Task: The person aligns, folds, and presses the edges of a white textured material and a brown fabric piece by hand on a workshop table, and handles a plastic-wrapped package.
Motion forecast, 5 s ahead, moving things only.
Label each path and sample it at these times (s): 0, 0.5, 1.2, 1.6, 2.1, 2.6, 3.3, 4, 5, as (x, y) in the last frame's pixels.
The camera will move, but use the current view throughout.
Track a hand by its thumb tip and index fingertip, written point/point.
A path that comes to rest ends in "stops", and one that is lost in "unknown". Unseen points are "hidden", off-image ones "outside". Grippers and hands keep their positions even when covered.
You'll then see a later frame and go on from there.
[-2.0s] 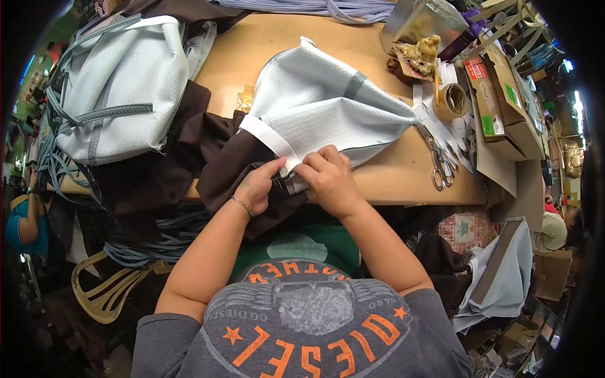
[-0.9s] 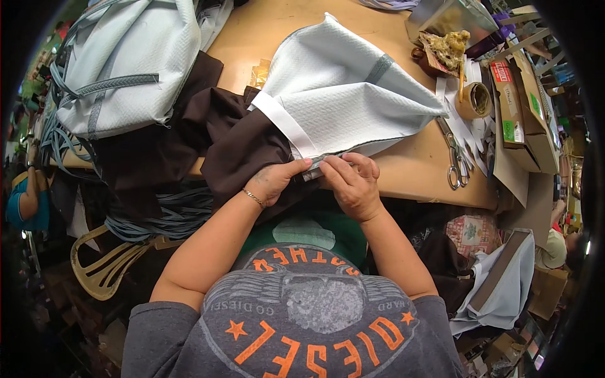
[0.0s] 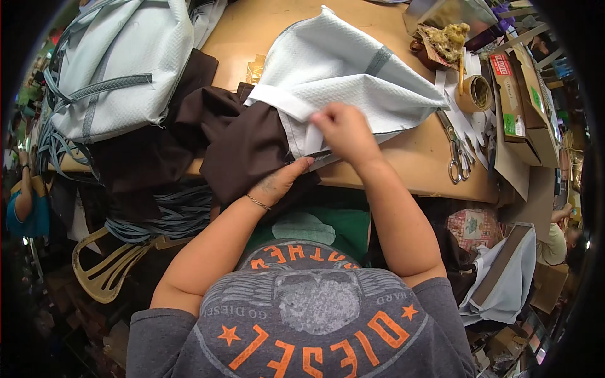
white textured bag with brown lining: (312, 102) (310, 106) (297, 116) (294, 116) (295, 114) (296, 115) (299, 110) (300, 108) (305, 108)
left hand: (310, 160)/(314, 152) (305, 158)/(308, 160) (282, 159)/(259, 127) (290, 164)/(268, 127) (291, 164)/(267, 127) (289, 167)/(266, 129) (283, 167)/(267, 137) (274, 152)/(281, 161) (280, 153)/(284, 160)
right hand: (311, 115)/(320, 121) (327, 151)/(332, 142) (311, 171)/(308, 159) (299, 179)/(296, 160) (308, 175)/(309, 156) (338, 167)/(341, 154) (313, 175)/(314, 154) (350, 153)/(346, 140) (348, 149)/(346, 141)

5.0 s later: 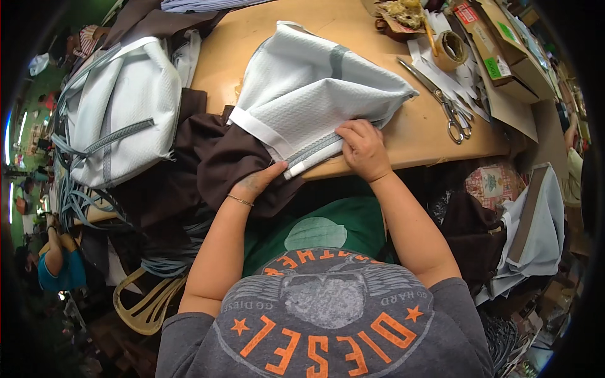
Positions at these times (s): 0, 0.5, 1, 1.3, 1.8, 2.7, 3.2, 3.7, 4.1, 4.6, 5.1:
white textured bag with brown lining: (295, 113) (296, 112) (289, 115) (287, 118) (290, 114) (297, 118) (294, 119) (293, 130) (292, 135) (288, 147) (167, 153)
left hand: (284, 160)/(291, 166) (292, 158)/(290, 160) (295, 178)/(269, 145) (295, 181)/(269, 144) (287, 173)/(281, 173) (301, 165)/(306, 170) (337, 150)/(329, 156) (322, 181)/(314, 172) (313, 198)/(305, 177) (205, 158)/(209, 158) (158, 96)/(164, 74)
right hand: (345, 140)/(340, 133) (329, 158)/(319, 148) (313, 172)/(297, 161) (305, 182)/(288, 164) (342, 155)/(334, 142) (339, 109)/(332, 105) (332, 114)/(328, 111) (333, 113)/(329, 111) (333, 112)/(329, 108) (276, 124)/(294, 111) (409, 151)/(409, 148)

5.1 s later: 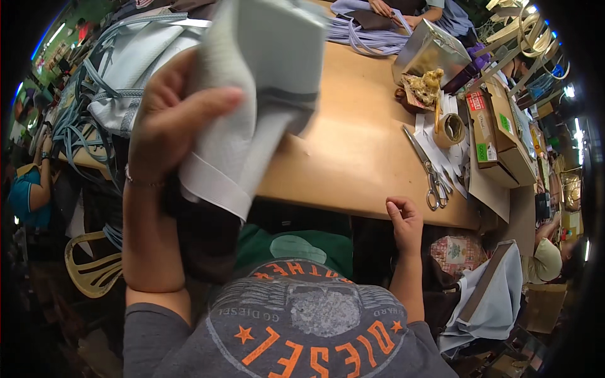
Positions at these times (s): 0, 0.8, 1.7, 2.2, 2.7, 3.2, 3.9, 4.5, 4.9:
white textured bag with brown lining: (241, 128) (312, 145) (312, 146) (303, 147) (313, 144) (307, 147) (301, 136) (333, 156) (310, 149)
left hand: (237, 84)/(245, 69) (314, 235)/(337, 191) (329, 232)/(323, 220) (330, 256)/(321, 252) (343, 219)/(330, 201) (295, 183)/(313, 180) (214, 150)/(230, 137) (293, 169)/(298, 173) (291, 161)/(299, 170)
right hand: (389, 204)/(389, 201) (352, 155)/(351, 164) (331, 203)/(328, 198) (335, 218)/(335, 209) (335, 222)/(338, 216) (290, 235)/(288, 228) (373, 137)/(374, 131) (367, 201)/(369, 196) (339, 149)/(343, 147)

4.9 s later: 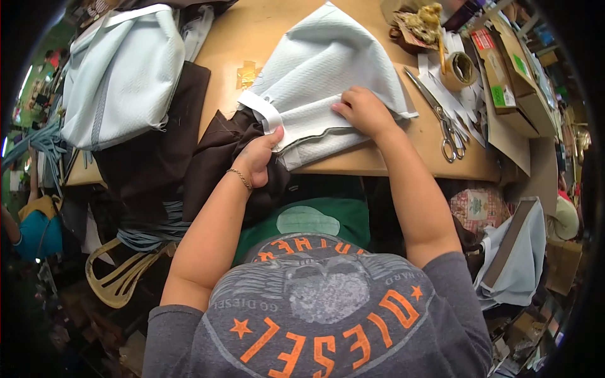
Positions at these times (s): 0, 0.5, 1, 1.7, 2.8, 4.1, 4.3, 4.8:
left hand: (282, 125)/(295, 133) (282, 125)/(299, 133) (277, 122)/(299, 131) (284, 133)/(296, 139) (283, 151)/(272, 143) unknown
right hand: (336, 104)/(340, 100) (319, 148)/(316, 140) (302, 158)/(290, 153) (301, 161)/(284, 151) (307, 162)/(300, 154) (294, 171)/(284, 154) (299, 174)/(290, 156) (304, 177)/(297, 160)

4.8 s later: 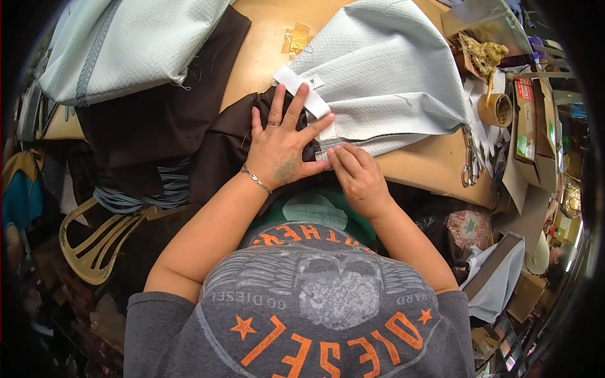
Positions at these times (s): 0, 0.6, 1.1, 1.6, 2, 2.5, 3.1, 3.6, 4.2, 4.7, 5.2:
white textured bag with brown lining: (352, 97) (349, 97) (349, 98) (351, 99) (349, 101) (349, 99) (348, 99) (351, 97) (347, 100) (344, 98) (368, 104)
right hand: (337, 171)/(334, 151) (333, 164)/(323, 150) (326, 173)/(320, 154) (333, 172)/(331, 152) (344, 164)/(344, 143) (355, 161)/(358, 140) (388, 147)/(392, 131) (356, 151)/(365, 136) (365, 132)/(377, 136) stops

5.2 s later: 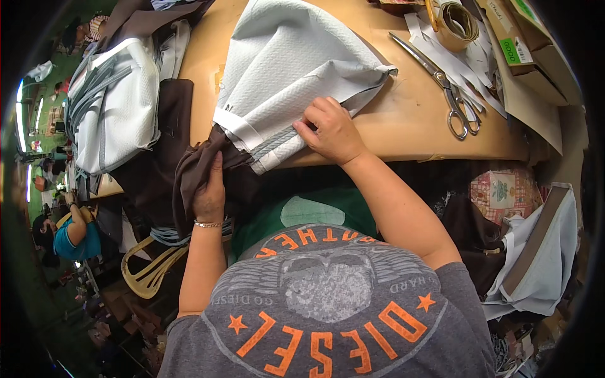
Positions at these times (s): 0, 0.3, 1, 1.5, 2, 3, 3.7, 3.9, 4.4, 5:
white textured bag with brown lining: (282, 102) (281, 103) (291, 88) (292, 83) (295, 88) (289, 90) (275, 101) (270, 107) (263, 121) (269, 115)
left hand: (220, 154)/(212, 145) (200, 155)/(223, 142) (286, 126)/(285, 121) (309, 131)/(296, 118) (315, 114)/(310, 111) (308, 127)/(306, 115) (294, 152)/(291, 137) (287, 169)/(286, 163) (263, 181)/(269, 165) (283, 178)/(283, 166)
right hand: (299, 125)/(310, 125) (298, 124)/(310, 124) (310, 104)/(319, 110) (313, 106)/(319, 112) (340, 83)/(331, 96) (324, 95)/(331, 106) (317, 96)/(326, 105) (314, 97)/(323, 104) (313, 97)/(321, 103) (313, 95)/(322, 97)

